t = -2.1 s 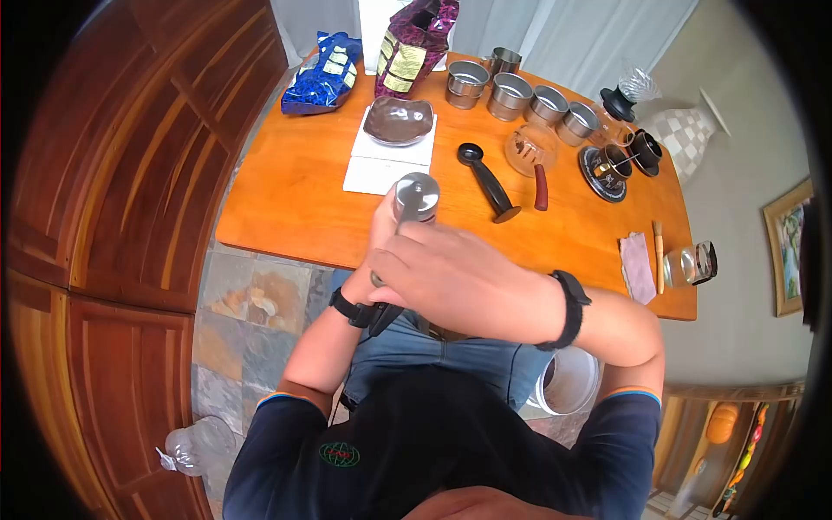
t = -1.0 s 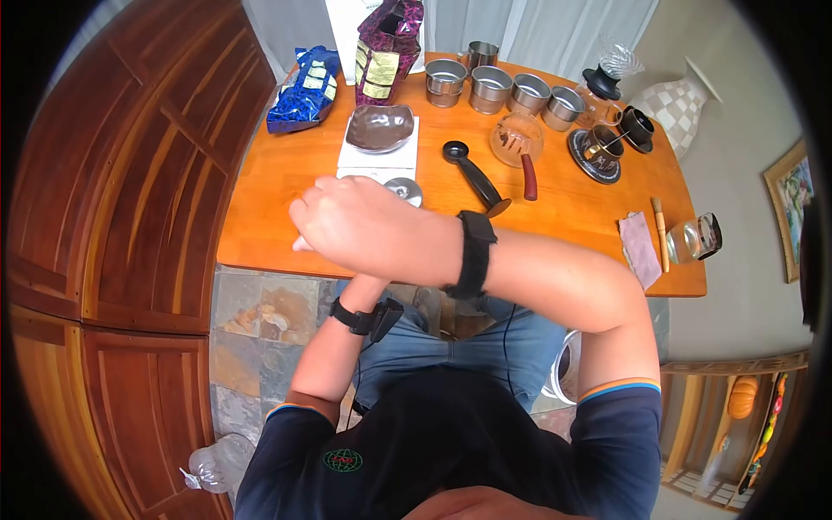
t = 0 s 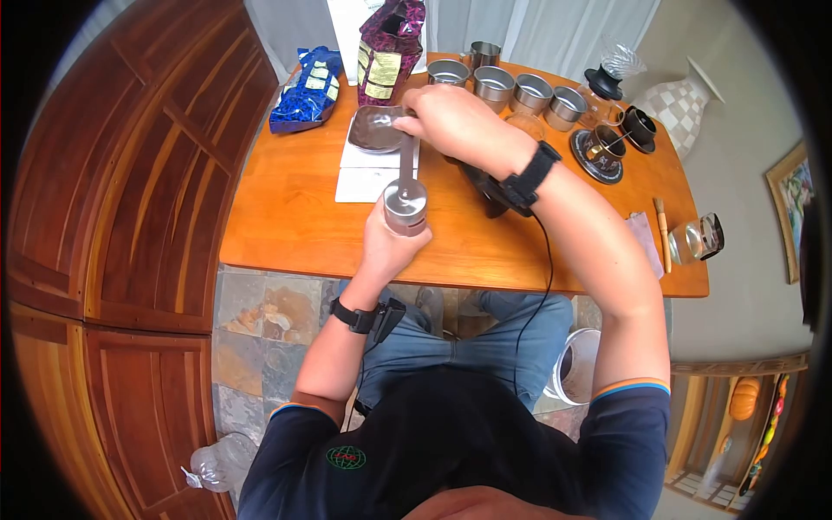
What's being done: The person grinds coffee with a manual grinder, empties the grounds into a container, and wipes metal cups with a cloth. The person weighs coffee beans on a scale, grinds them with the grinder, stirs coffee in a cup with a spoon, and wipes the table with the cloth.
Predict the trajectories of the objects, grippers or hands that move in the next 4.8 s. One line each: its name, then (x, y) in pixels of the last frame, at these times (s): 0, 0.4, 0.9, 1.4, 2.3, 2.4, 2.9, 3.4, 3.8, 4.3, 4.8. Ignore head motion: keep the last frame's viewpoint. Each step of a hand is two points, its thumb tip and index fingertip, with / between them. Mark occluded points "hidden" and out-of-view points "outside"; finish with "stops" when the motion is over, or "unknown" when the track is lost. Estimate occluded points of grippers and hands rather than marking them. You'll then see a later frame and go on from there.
steel manual coffee grinder with crank: (406, 209) (405, 208) (402, 207) (401, 207) (408, 209) (408, 208) (411, 211) (408, 210) (406, 211) (401, 212) (367, 208)
left hand: (429, 224)/(414, 198) (428, 226)/(412, 191) (427, 224)/(412, 191) (423, 220)/(418, 199) (432, 221)/(413, 193) (432, 223)/(413, 194) (434, 227)/(418, 196) (431, 227)/(416, 193) (429, 226)/(415, 192) (426, 225)/(415, 207) (406, 223)/(395, 206)
right hand: (399, 127)/(422, 117) (465, 154)/(484, 145) (482, 246)/(488, 222) (391, 306)/(387, 278) (338, 156)/(354, 139) (348, 146)/(363, 130) (370, 137)/(384, 120) (449, 142)/(463, 130) (485, 181)/(499, 170) (485, 202)/(494, 183) (489, 231)/(517, 183)

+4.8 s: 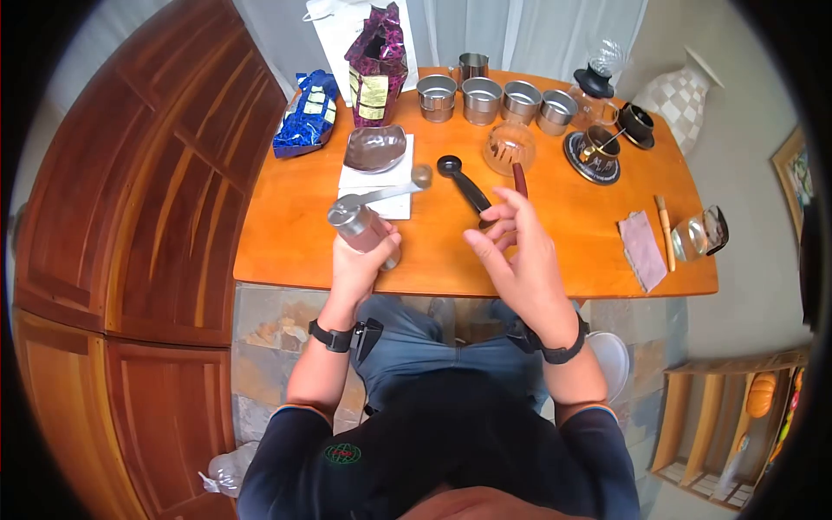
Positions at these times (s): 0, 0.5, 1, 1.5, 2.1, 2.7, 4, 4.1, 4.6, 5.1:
steel manual coffee grinder with crank: (360, 226) (355, 207) (368, 217) (372, 207) (375, 208) (369, 212) (373, 220) stops
steel grinder catch cup: (387, 256) (392, 242) (404, 249) (400, 235) (402, 237) (399, 240) (401, 251) stops
left hand: (396, 239)/(386, 223) (369, 218)/(376, 186) (395, 226)/(390, 189) (402, 206)/(391, 182) (403, 208)/(391, 183) (400, 208)/(386, 191) (406, 223)/(396, 195) (406, 223)/(395, 195) (405, 211)/(387, 192) (403, 219)/(385, 195)
right hand: (465, 244)/(493, 196) (380, 269)/(396, 201) (389, 271)/(388, 225) (373, 253)/(377, 215) (371, 253)/(390, 190) (372, 245)/(385, 199) (372, 275)/(374, 223) (373, 273)/(380, 213) (381, 254)/(395, 223) (375, 262)/(386, 202)

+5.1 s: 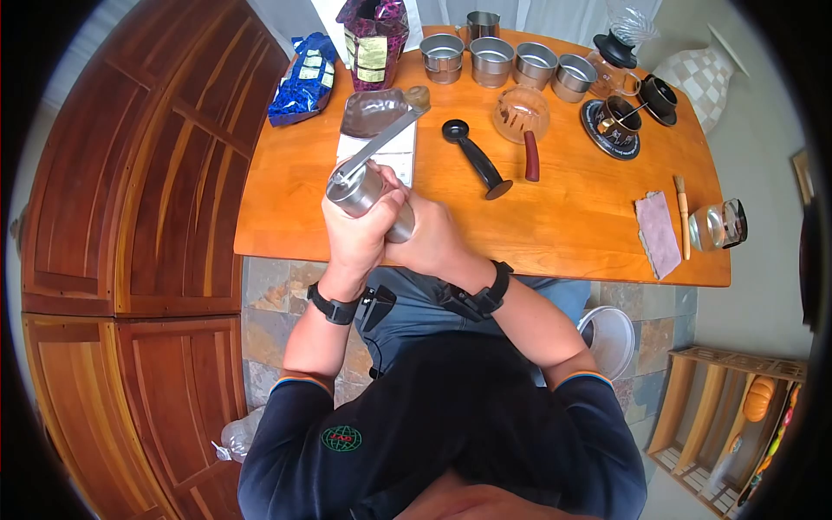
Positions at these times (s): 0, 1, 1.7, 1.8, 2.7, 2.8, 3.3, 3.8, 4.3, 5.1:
steel manual coffee grinder with crank: (364, 195) (392, 190) (391, 186) (386, 184) (372, 186) (368, 185) (364, 200) (366, 190) (367, 184) (380, 203)
steel grinder catch cup: (398, 226) (402, 241) (404, 230) (404, 228) (408, 216) (406, 213) (400, 241) (402, 229) (401, 222) (408, 239)
left hand: (399, 196)/(379, 170) (418, 218)/(417, 162) (414, 207)/(414, 169) (410, 201)/(410, 168) (407, 182)/(397, 167) (401, 176)/(390, 163) (372, 205)/(383, 177) (369, 190)/(379, 167) (381, 177)/(381, 160) (400, 207)/(403, 184)
right hand: (372, 238)/(385, 174) (394, 270)/(385, 251) (393, 255)/(384, 230) (394, 252)/(386, 236) (382, 218)/(401, 182) (384, 212)/(404, 178) (383, 278)/(385, 246) (382, 257)/(383, 230) (383, 235)/(404, 199) (387, 265)/(381, 225)

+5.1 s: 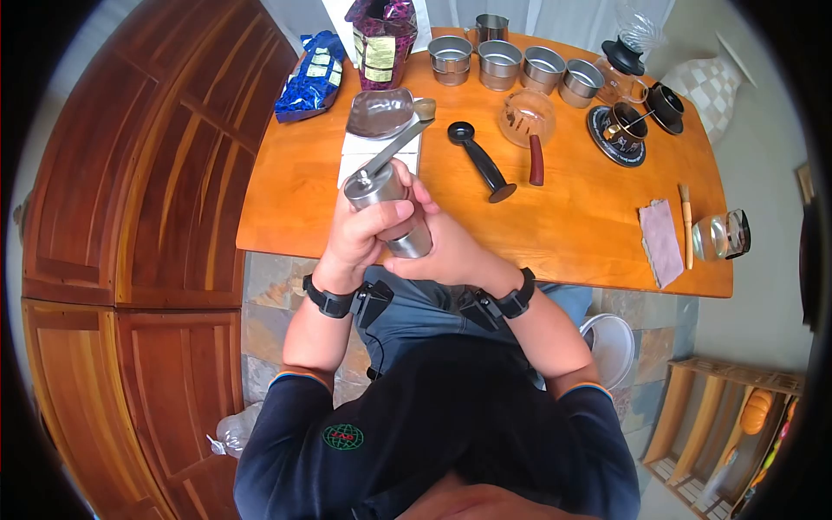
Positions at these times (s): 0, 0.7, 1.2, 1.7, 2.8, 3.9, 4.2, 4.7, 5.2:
steel manual coffee grinder with crank: (382, 201) (375, 193) (369, 194) (363, 192) (313, 201) (311, 206) stops
steel grinder catch cup: (410, 239) (418, 229) (426, 232) (413, 227) (572, 131) (555, 95) (548, 92) (543, 96) (539, 95)
left hand: (402, 206)/(406, 183) (397, 186)/(391, 168) (386, 186)/(385, 166) (360, 175)/(367, 161) (330, 183)/(316, 181) (331, 190)/(315, 185) stops
right hand: (388, 265)/(383, 224) (387, 243)/(405, 198) (392, 250)/(410, 206) (384, 252)/(406, 204) (549, 146)/(569, 124) (573, 100)/(552, 78) (566, 92)/(545, 74) (562, 98)/(539, 80) (560, 94)/(533, 77)

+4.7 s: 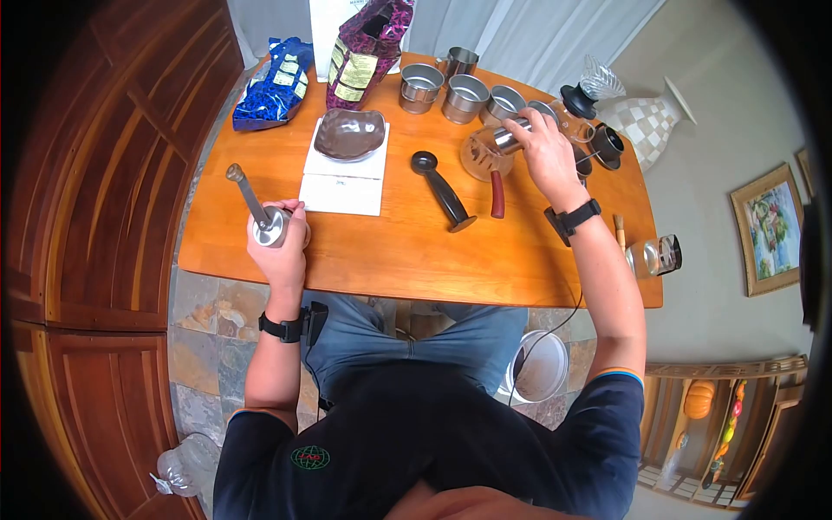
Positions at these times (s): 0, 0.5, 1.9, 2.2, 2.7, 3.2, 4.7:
steel manual coffee grinder with crank: (274, 227) (274, 227) (275, 226) (276, 226) (277, 227) (277, 227) (319, 221)
steel grinder catch cup: (512, 136) (509, 136) (512, 140) (514, 138) (510, 141) (515, 137) (381, 258)
left hand: (298, 212)/(282, 206) (298, 211)/(281, 206) (296, 210)/(280, 204) (298, 211)/(281, 204) (298, 210)/(281, 204) (300, 212)/(284, 204) (307, 197)/(314, 189)
right hand: (530, 141)/(511, 122) (529, 137)/(507, 119) (533, 150)/(510, 127) (534, 147)/(513, 123) (529, 150)/(509, 126) (536, 150)/(515, 124) (372, 280)/(380, 230)

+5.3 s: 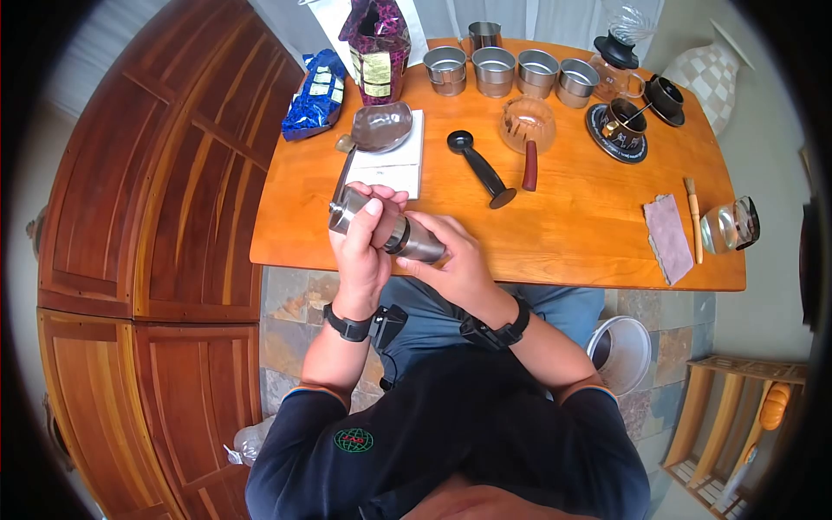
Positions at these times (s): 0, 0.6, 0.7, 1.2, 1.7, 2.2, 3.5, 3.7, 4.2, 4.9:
steel manual coffee grinder with crank: (368, 220) (377, 219) (378, 218) (382, 224) (376, 229) (375, 235) (287, 184) (285, 183) (283, 188) (290, 185)
steel grinder catch cup: (420, 242) (422, 241) (422, 241) (420, 245) (413, 254) (410, 257) (311, 201) (311, 200) (305, 199) (314, 197)
left hand: (372, 205)/(367, 189) (388, 207)/(378, 190) (392, 208)/(382, 191) (398, 213)/(391, 198) (398, 226)/(391, 209) (403, 233)/(395, 212) (305, 174)/(280, 161) (305, 178)/(280, 162) (306, 196)/(266, 185) (335, 225)/(331, 223)
right hand: (406, 260)/(412, 213) (404, 257)/(418, 206) (402, 258)/(419, 208) (396, 260)/(418, 209) (391, 268)/(414, 214) (389, 270)/(408, 223) (498, 265)/(500, 252) (495, 264)/(499, 254) (506, 273)/(509, 262) (769, 260)/(762, 256)

